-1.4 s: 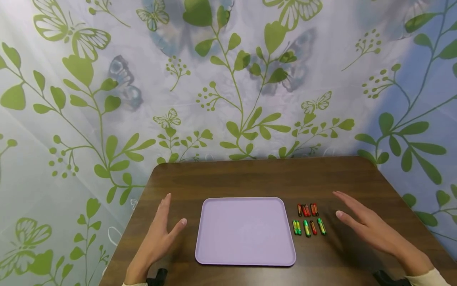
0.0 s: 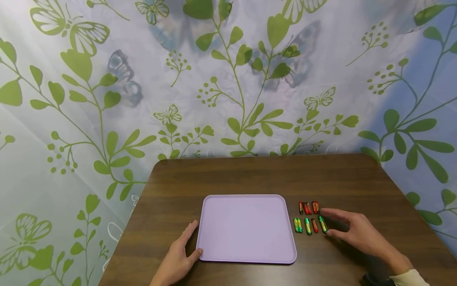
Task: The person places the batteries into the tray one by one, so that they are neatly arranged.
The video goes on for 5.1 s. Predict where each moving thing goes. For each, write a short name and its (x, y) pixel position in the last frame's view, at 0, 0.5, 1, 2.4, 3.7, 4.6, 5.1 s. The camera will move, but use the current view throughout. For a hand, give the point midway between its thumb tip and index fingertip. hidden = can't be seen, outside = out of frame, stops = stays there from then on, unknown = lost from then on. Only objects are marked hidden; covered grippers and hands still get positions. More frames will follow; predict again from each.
large green and yellow battery: (323, 224) (323, 225) (322, 225) (258, 214) (208, 221) (202, 223) (203, 224)
right hand: (327, 223) (325, 225) (323, 225) (261, 214) (208, 221) (203, 224) (217, 221)

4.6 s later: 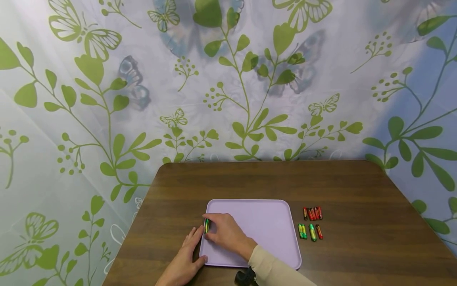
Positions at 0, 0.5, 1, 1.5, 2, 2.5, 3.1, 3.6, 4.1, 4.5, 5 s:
small red and black battery: (319, 232) (319, 232) (319, 232) (319, 232) (319, 232) (319, 232) (319, 232) (321, 231) (321, 230) (309, 226) (287, 222)
right hand: (207, 226) (221, 224) (239, 221) (257, 219) (282, 221) (301, 227) (315, 230) (322, 231) (321, 229) (310, 226) (289, 223)

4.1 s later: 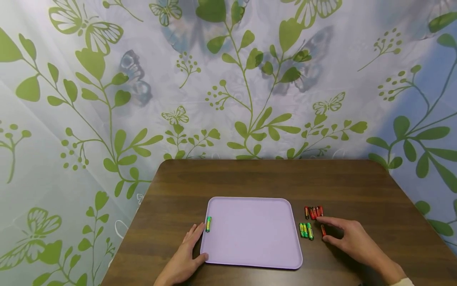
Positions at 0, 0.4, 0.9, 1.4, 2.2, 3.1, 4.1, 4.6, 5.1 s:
small red and black battery: (323, 230) (312, 227) (289, 222) (267, 218) (234, 217) (216, 224) (213, 224) stops
right hand: (323, 230) (312, 226) (291, 223) (269, 219) (234, 217) (215, 224) (212, 225) (228, 222) (249, 221)

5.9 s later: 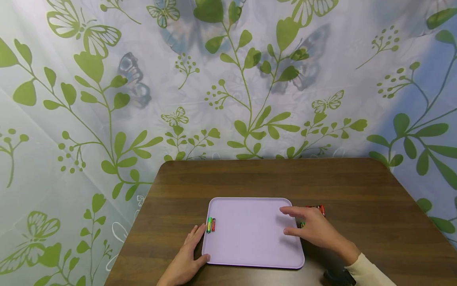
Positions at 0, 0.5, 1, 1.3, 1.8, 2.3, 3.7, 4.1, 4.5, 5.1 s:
large green and yellow battery: (312, 230) (312, 230) (312, 230) (312, 230) (313, 233) (316, 235) (259, 223) (241, 220) (230, 222) (220, 224)
right hand: (285, 222) (303, 227) (313, 228) (313, 230) (315, 234) (316, 234) (260, 224) (242, 222) (230, 223) (220, 226)

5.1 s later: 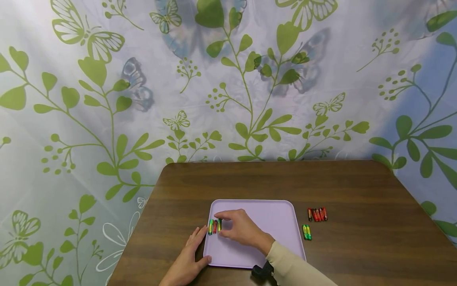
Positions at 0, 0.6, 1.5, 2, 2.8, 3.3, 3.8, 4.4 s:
right hand: (220, 226) (217, 227) (227, 225) (237, 229) (271, 226) (297, 230) (315, 232) (315, 231)

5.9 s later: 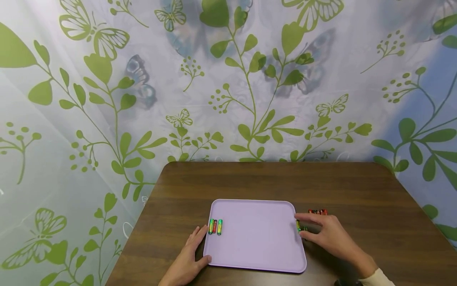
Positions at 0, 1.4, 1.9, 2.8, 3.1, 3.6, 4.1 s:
small green and yellow battery: (298, 226) (236, 219) (226, 223) (222, 225) stops
right hand: (301, 227) (237, 219) (227, 224) (221, 227) (222, 228) (232, 228) (246, 227)

